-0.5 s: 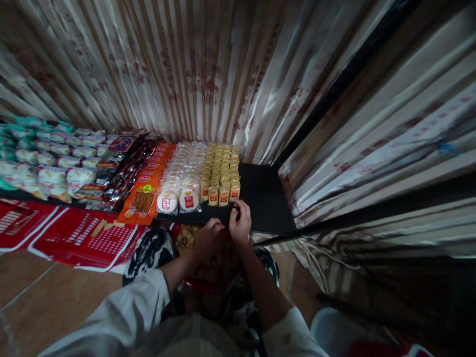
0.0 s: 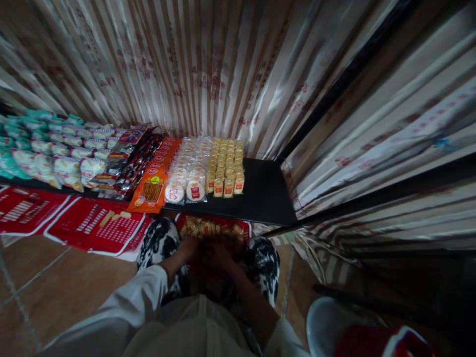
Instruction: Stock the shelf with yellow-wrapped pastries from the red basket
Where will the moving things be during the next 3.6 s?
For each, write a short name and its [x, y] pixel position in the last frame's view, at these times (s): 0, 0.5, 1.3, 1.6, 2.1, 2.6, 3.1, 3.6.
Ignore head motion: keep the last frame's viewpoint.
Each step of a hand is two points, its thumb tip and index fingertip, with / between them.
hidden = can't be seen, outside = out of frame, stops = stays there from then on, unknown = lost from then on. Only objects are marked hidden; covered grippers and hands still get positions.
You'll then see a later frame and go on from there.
yellow-wrapped pastry: hidden hidden [217, 224] [215, 210] [207, 192] [211, 188] stops
left hand: [198, 249]/[200, 243] [201, 234]/[202, 234] [214, 222]/[213, 220] [212, 211]/[211, 206] [204, 191]/[204, 188] [208, 188]/[207, 183] [210, 191]/[209, 186] [212, 191]/[213, 185]
right hand: [210, 252]/[203, 247] [212, 244]/[208, 239] [219, 230]/[219, 225] [217, 218]/[219, 210] [221, 200]/[216, 190] [224, 201]/[221, 188] stops

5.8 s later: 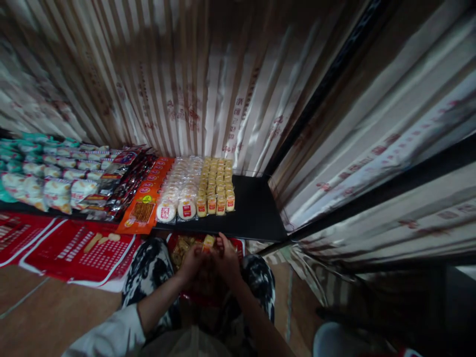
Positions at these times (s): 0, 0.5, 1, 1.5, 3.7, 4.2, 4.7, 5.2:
yellow-wrapped pastry: [209, 243] [213, 218] [210, 210] stops
yellow-wrapped pastry: hidden hidden hidden hidden hidden [218, 237] [233, 211] [231, 205]
left hand: [209, 250]/[206, 249] [207, 230]/[205, 222] [209, 225]/[212, 216] [206, 221]/[208, 211] [207, 253]/[206, 248] [214, 244]/[215, 235] [226, 228]/[229, 216] [228, 224]/[232, 213]
right hand: [213, 249]/[217, 234] [219, 223]/[218, 215] [217, 218]/[215, 213] [223, 217]/[221, 209] [208, 251]/[207, 244] [219, 246]/[218, 237] [235, 217]/[236, 210] [234, 212]/[234, 205]

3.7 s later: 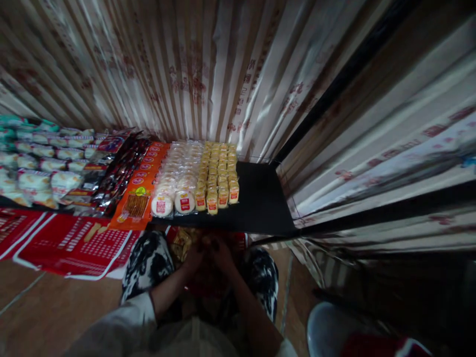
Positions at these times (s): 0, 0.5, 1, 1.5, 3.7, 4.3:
yellow-wrapped pastry: hidden [220, 234] [238, 205] [235, 198] stops
left hand: [208, 246]/[207, 241] [215, 241]/[216, 231] [229, 223]/[232, 210] [232, 219]/[236, 206] unknown
right hand: [209, 244]/[208, 236] [221, 242]/[221, 232] [239, 211]/[240, 202] [238, 205]/[238, 196] [217, 251]/[213, 242] [228, 247]/[227, 235]

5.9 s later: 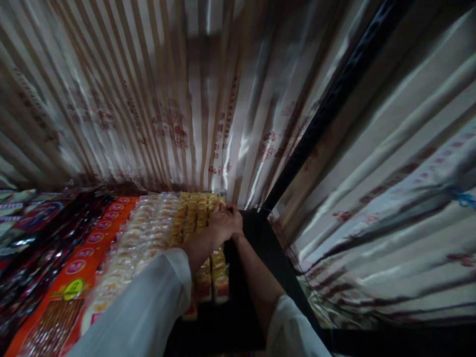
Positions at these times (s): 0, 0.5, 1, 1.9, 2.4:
yellow-wrapped pastry: hidden hidden [219, 304] [198, 343] outside

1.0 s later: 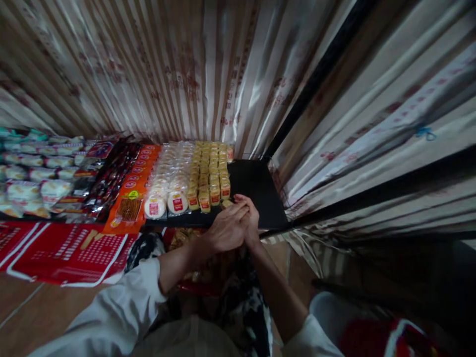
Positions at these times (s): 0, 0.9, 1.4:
yellow-wrapped pastry: [228, 203] [215, 219] [228, 219]
left hand: [244, 225]/[251, 212] [205, 234]/[211, 220] [226, 222]/[230, 212]
right hand: [241, 205]/[236, 197] [225, 225]/[220, 213] [231, 225]/[229, 211]

